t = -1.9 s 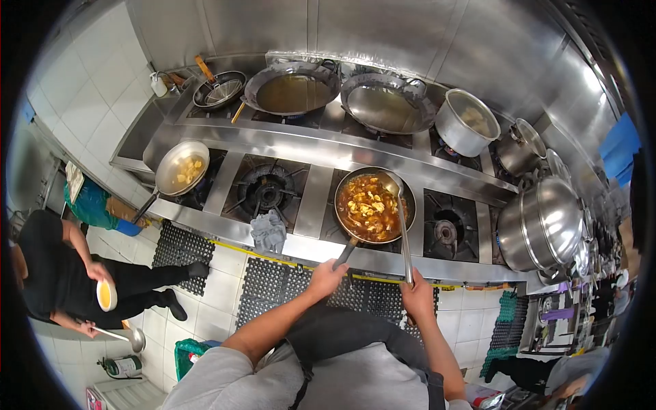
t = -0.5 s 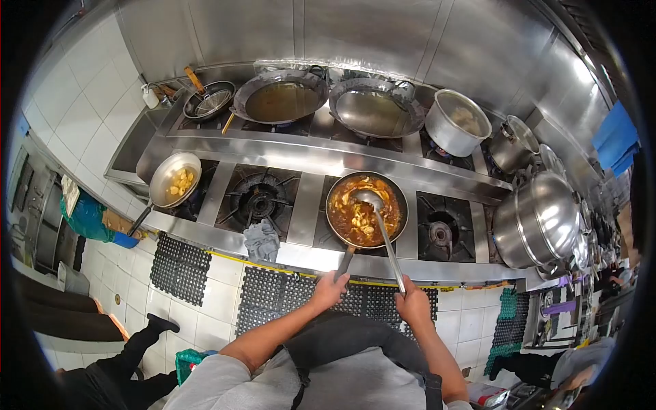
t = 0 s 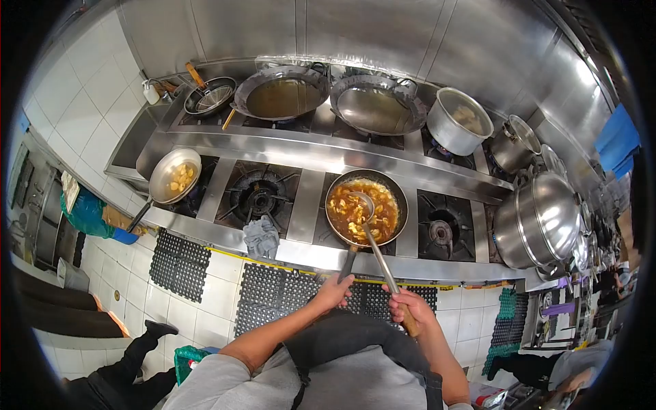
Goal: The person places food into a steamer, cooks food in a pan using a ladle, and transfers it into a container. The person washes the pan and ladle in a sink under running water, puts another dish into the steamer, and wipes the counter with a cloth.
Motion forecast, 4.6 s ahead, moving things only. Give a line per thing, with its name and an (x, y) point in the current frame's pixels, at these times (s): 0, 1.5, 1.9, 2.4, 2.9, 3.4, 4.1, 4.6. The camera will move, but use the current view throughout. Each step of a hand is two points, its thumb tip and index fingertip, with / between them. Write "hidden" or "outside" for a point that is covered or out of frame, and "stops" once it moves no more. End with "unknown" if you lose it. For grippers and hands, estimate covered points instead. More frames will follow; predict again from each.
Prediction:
long steel ladle with wooden grip: (380, 259) (385, 268) (402, 241) (392, 264) (385, 257) (387, 252) stops
left hand: (353, 277)/(350, 281) (349, 272)/(345, 283) (344, 268)/(349, 282) (339, 276)/(342, 287) (320, 275)/(314, 275) (326, 279)/(323, 279) (323, 272)/(323, 274) (323, 279)/(316, 276)
right hand: (395, 294)/(385, 288) (401, 299)/(390, 292) (410, 290)/(417, 270) (412, 299)/(403, 291) (408, 313)/(412, 296) (403, 305)/(407, 291) (395, 304)/(400, 289) (390, 308)/(394, 303)

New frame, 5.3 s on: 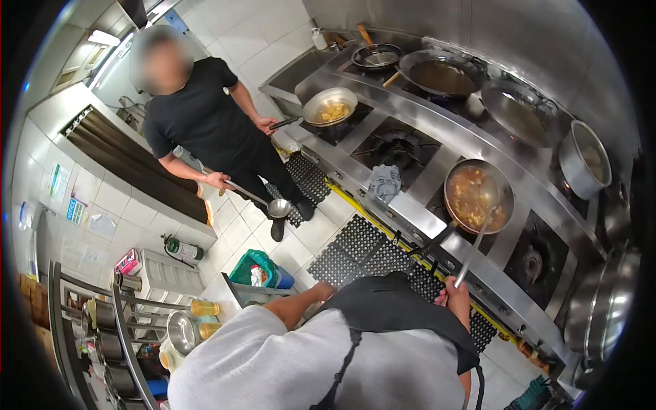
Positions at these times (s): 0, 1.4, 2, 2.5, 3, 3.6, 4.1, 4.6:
dark frying pan with black handle: (479, 197) (478, 198) (478, 198) (475, 205) (474, 244) (460, 349) outside outside
long steel ladle with wooden grip: (478, 242) (473, 251) (469, 252) (461, 256) (451, 290) (404, 376) (322, 409) (264, 403)
left hand: (333, 295)/(334, 293) (439, 232)/(444, 254) (450, 234)/(442, 242) (435, 248)/(432, 242) (407, 270)/(406, 262) (389, 318)/(395, 315) (366, 368)/(376, 368) (313, 384)/(322, 386)
right hand: (448, 280)/(448, 280) (443, 282)/(447, 288) (438, 283)/(443, 290) (426, 293)/(429, 299) (399, 317)/(400, 319) (348, 362)/(353, 364) (299, 363)/(304, 374) (264, 360)/(257, 369)

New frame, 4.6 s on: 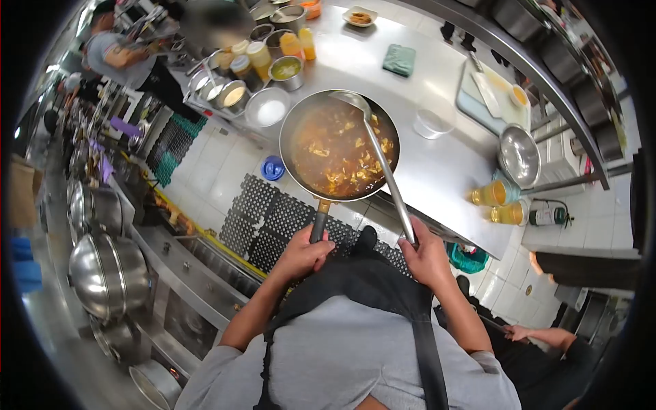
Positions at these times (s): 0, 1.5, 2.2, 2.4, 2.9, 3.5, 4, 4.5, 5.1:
dark frying pan with black handle: (339, 145) (354, 81) (366, 81) (365, 82) (365, 82) (377, 85) (384, 83) (389, 82) (388, 77)
long steel ladle with wooden grip: (385, 169) (392, 149) (406, 148) (405, 148) (399, 145) (431, 138) (445, 139) (455, 136) (479, 130)
left hand: (333, 245)/(324, 243) (320, 152)/(315, 150) (333, 153)/(326, 151) (332, 154)/(325, 151) (331, 156)/(325, 155) (337, 159)/(331, 154) (344, 157)/(338, 152) (350, 155)/(345, 151) (354, 149)/(348, 146)
right hand: (403, 243)/(412, 219) (393, 206)/(392, 193) (424, 199)/(412, 192) (430, 192)/(410, 189) (429, 186)/(403, 182) (454, 184)/(431, 177) (465, 181)/(444, 173) (479, 175)/(455, 166) (501, 170)/(482, 157)

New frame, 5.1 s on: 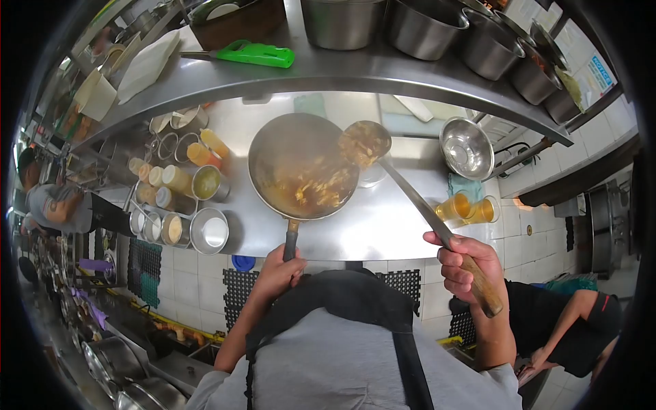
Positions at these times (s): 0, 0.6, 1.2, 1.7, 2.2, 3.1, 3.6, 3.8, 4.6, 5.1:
dark frying pan with black handle: (303, 167) (295, 171) (313, 181) (299, 183) (289, 188) (298, 178) (296, 165) stops
long steel ladle with wooden grip: (420, 205) (402, 227) (401, 248) (371, 238) (345, 263) (385, 265) (401, 222) (411, 207) (409, 205) (381, 228)
left hand: (305, 261)/(298, 261) (284, 263)/(277, 258) (286, 267)/(282, 262) (290, 282)/(282, 279) (291, 283)/(284, 279) (298, 271)/(291, 270) (296, 258)/(288, 256) (292, 254)/(284, 253) (293, 256)/(285, 257) (296, 260)/(288, 258)
right hand: (456, 240)/(432, 236) (400, 265)/(399, 265) (397, 302)/(388, 281) (378, 305)/(381, 281) (374, 308)/(357, 296) (421, 293)/(393, 294) (442, 258)/(414, 257) (451, 251)/(425, 246) (416, 269)/(407, 252) (397, 285)/(392, 266)

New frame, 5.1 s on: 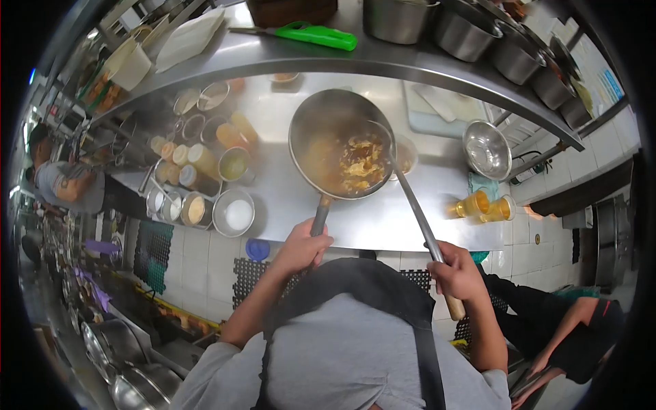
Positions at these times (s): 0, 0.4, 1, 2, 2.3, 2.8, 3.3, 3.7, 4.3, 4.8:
dark frying pan with black handle: (341, 143) (323, 154) (319, 157) (334, 157) (327, 157) (335, 153) (341, 149) (331, 152) (327, 150) (346, 143)
long steel ladle with wooden grip: (417, 212) (392, 233) (376, 234) (446, 202) (438, 203) (442, 199) (406, 218) (412, 212) (439, 199) (425, 208)
left hand: (332, 240)/(324, 238) (323, 245)/(316, 244) (324, 252)/(317, 251) (330, 248)/(323, 247) (326, 246)/(318, 245) (330, 245)/(323, 244) (337, 242)/(328, 239) (329, 242)/(322, 240) (325, 239)/(318, 238) (338, 235)/(330, 234)
right hand: (431, 267)/(425, 250) (422, 288)/(408, 274) (418, 260)/(389, 261) (479, 243)/(454, 236) (446, 248)/(438, 240) (455, 257)/(441, 242) (421, 261)/(408, 249) (449, 256)/(422, 247) (439, 255)/(437, 238) (431, 263)/(428, 243)

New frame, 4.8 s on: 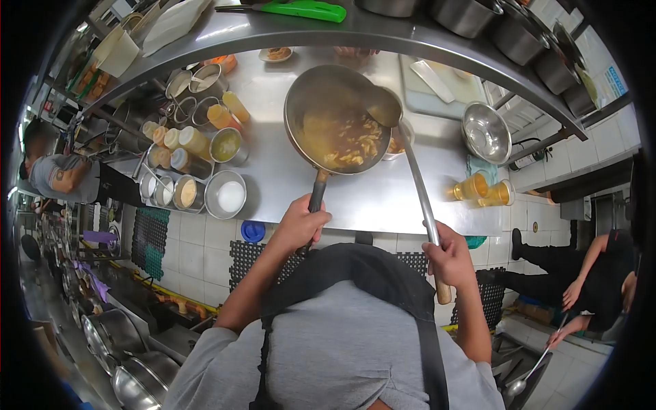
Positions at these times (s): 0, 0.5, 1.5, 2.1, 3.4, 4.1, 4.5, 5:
dark frying pan with black handle: (337, 120) (340, 119) (314, 127) (327, 130) (336, 166) (371, 205) (420, 273) (469, 343)
long steel ladle with wooden grip: (421, 189) (408, 213) (439, 184) (432, 189) (435, 178) (411, 266) (426, 331) (455, 388)
left hand: (330, 216)/(322, 215) (336, 214)/(327, 213) (314, 218)/(306, 216) (323, 226)/(314, 226) (322, 267)/(314, 263) (314, 286)/(311, 280) (342, 307)/(341, 304) (427, 347)/(426, 345)
right hand: (427, 246)/(424, 225) (431, 263)/(413, 252) (441, 236)/(436, 220) (446, 257)/(435, 237) (442, 240)/(439, 220) (433, 338)/(422, 316) (420, 386)/(419, 367) outside

